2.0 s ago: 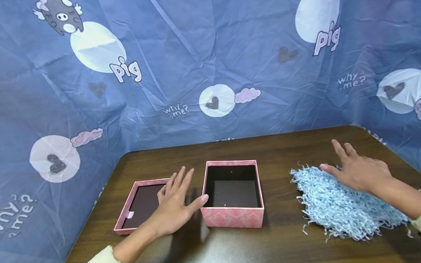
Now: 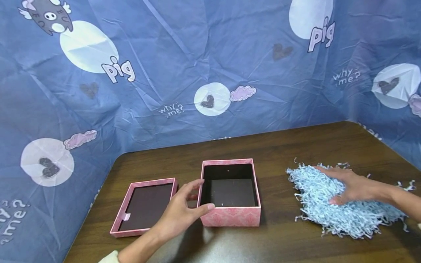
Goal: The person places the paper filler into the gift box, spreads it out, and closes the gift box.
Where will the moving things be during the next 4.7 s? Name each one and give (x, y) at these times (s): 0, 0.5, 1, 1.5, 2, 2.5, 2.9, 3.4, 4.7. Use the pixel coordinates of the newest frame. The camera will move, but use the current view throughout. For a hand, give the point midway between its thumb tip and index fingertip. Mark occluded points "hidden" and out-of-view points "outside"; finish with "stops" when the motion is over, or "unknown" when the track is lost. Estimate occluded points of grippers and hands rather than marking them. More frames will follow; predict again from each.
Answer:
light blue shredded paper filler: (344, 201) (343, 201) (343, 201) (344, 199) (347, 186) (349, 174) (350, 162) (342, 150) (316, 141)
right hand: (314, 180) (315, 182) (318, 183) (321, 178) (325, 162) (328, 150) (332, 138) (325, 126) (301, 115)

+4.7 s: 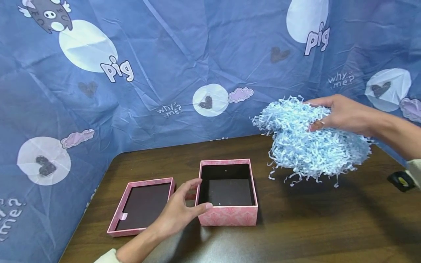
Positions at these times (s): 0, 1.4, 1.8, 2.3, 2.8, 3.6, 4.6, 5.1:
light blue shredded paper filler: (312, 141) (263, 149) (256, 152) (247, 156) (240, 166) (233, 179) (231, 183) (232, 183)
right hand: (297, 116) (249, 127) (241, 130) (233, 134) (226, 144) (218, 161) (216, 184) (214, 185)

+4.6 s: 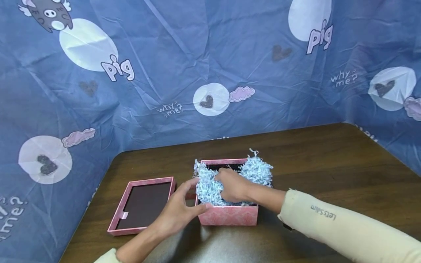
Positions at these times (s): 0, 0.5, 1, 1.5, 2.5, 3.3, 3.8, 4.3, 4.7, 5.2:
light blue shredded paper filler: (232, 183) (232, 183) (232, 185) (229, 185) (233, 185) (228, 184) stops
right hand: (217, 183) (215, 184) (209, 179) (214, 173) (211, 181) (206, 184) (216, 169) (215, 175) (209, 180) (206, 188)

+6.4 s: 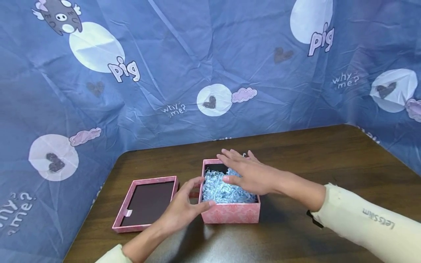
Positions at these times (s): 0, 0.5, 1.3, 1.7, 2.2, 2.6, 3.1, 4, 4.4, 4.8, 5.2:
pink gift box lid with bow: (147, 203) (147, 203) (147, 203) (147, 203) (147, 203) (147, 203) (147, 203) (148, 203) (145, 202) (144, 200) (142, 192)
left hand: (208, 186) (191, 182) (159, 179) (138, 178) (129, 185) (131, 187) (132, 190) (135, 191) (133, 188) (131, 187) (127, 180)
right hand: (218, 165) (207, 170) (187, 182) (172, 187) (159, 200) (166, 199) (165, 203) (161, 203) (158, 204) (157, 202) (156, 197)

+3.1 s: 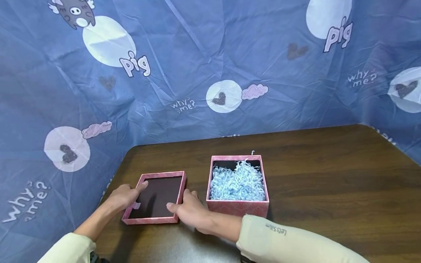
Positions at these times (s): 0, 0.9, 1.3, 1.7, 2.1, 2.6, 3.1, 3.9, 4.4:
pink gift box lid with bow: (156, 197) (156, 197) (154, 197) (153, 194) (151, 187) (151, 180) (166, 172) (230, 165) (237, 160)
left hand: (141, 184) (143, 185) (142, 182) (140, 181) (137, 174) (132, 166) (147, 161) (204, 159) (208, 153)
right hand: (173, 198) (169, 197) (166, 199) (166, 197) (165, 192) (169, 187) (188, 176) (252, 161) (261, 156)

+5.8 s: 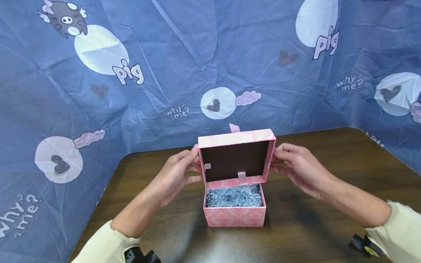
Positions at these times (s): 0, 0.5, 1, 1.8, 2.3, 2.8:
pink gift box lid with bow: (236, 158) (235, 154) (237, 158) (236, 168) (235, 172) (234, 177)
left hand: (200, 154) (197, 158) (199, 164) (201, 178) (200, 182) (200, 186)
right hand: (267, 154) (263, 159) (267, 161) (264, 168) (262, 175) (261, 180)

